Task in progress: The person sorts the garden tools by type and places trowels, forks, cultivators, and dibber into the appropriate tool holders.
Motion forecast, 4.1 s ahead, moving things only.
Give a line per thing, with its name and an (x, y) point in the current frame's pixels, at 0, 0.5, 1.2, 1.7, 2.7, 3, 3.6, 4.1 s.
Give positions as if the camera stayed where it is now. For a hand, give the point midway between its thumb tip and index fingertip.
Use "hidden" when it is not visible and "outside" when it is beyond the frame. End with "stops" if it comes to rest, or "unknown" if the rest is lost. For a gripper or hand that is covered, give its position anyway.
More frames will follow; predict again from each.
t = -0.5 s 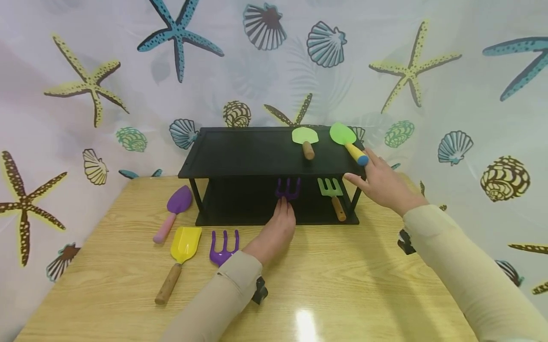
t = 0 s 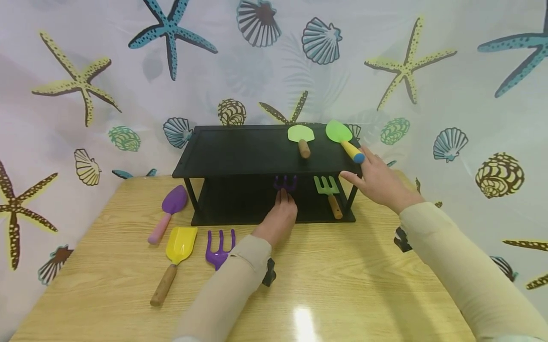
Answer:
left hand: (292, 203) (297, 203) (301, 203) (300, 204) (282, 212) (271, 214) (252, 228) (241, 249)

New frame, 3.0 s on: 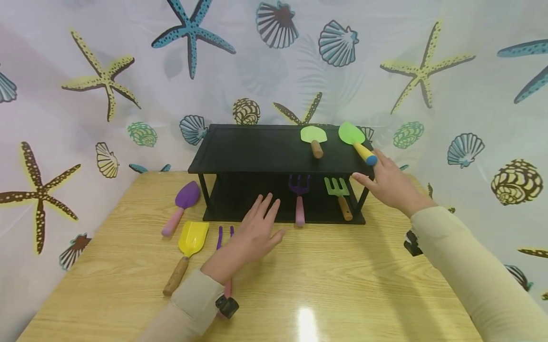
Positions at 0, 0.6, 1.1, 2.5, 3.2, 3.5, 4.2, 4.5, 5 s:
purple garden fork with pink handle: (220, 244) (220, 244) (220, 244) (220, 244) (236, 253) (237, 254) (245, 245) (248, 233) (255, 217)
left hand: (283, 212) (264, 225) (253, 245) (242, 270) (237, 270) (237, 270) (241, 260) (244, 249) (251, 231)

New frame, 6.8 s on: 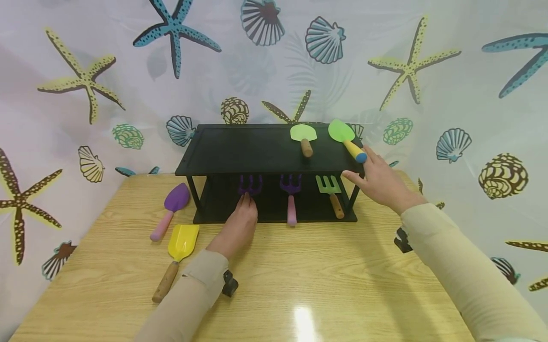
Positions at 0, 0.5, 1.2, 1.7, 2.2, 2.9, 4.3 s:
left hand: (256, 204) (260, 202) (263, 203) (263, 202) (267, 201) (261, 200) (227, 229)

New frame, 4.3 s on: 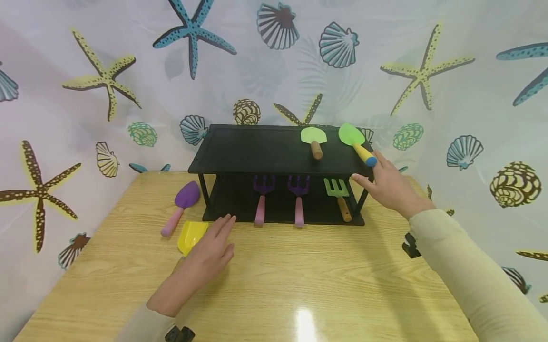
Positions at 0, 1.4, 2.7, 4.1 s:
yellow shovel with wooden handle: (186, 246) (186, 246) (189, 244) (179, 215)
left hand: (237, 227) (197, 253) (194, 255) (185, 225)

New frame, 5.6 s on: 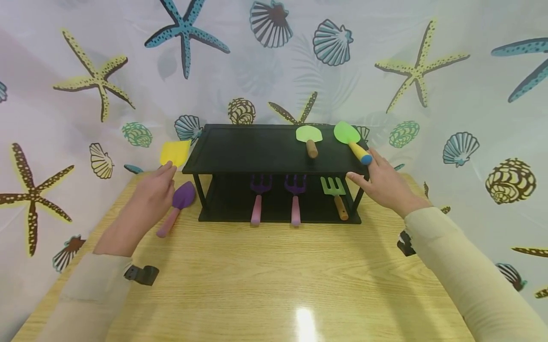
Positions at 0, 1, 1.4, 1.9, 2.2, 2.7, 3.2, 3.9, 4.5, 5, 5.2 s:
yellow shovel with wooden handle: (172, 161) (228, 146) (248, 145) (260, 141) (262, 139) (262, 138) (263, 136) (263, 142) stops
left hand: (181, 173) (235, 160) (253, 160) (266, 158) (270, 157) (272, 154) (273, 145) (243, 138) (201, 149) (175, 173) (175, 181)

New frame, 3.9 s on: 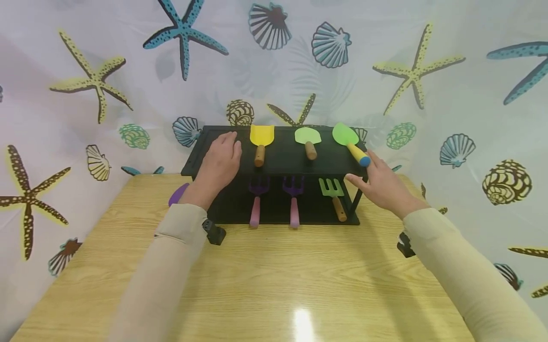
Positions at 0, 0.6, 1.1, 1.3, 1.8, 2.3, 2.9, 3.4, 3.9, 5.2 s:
purple trowel with pink handle: (174, 200) (174, 200) (174, 200) (174, 200) (174, 200) (175, 207) (175, 206) (176, 206) (175, 206) (165, 188)
left hand: (241, 139) (199, 150) (174, 175) (174, 183) (175, 201) (178, 208) (183, 215) (185, 215) (185, 213) (175, 197)

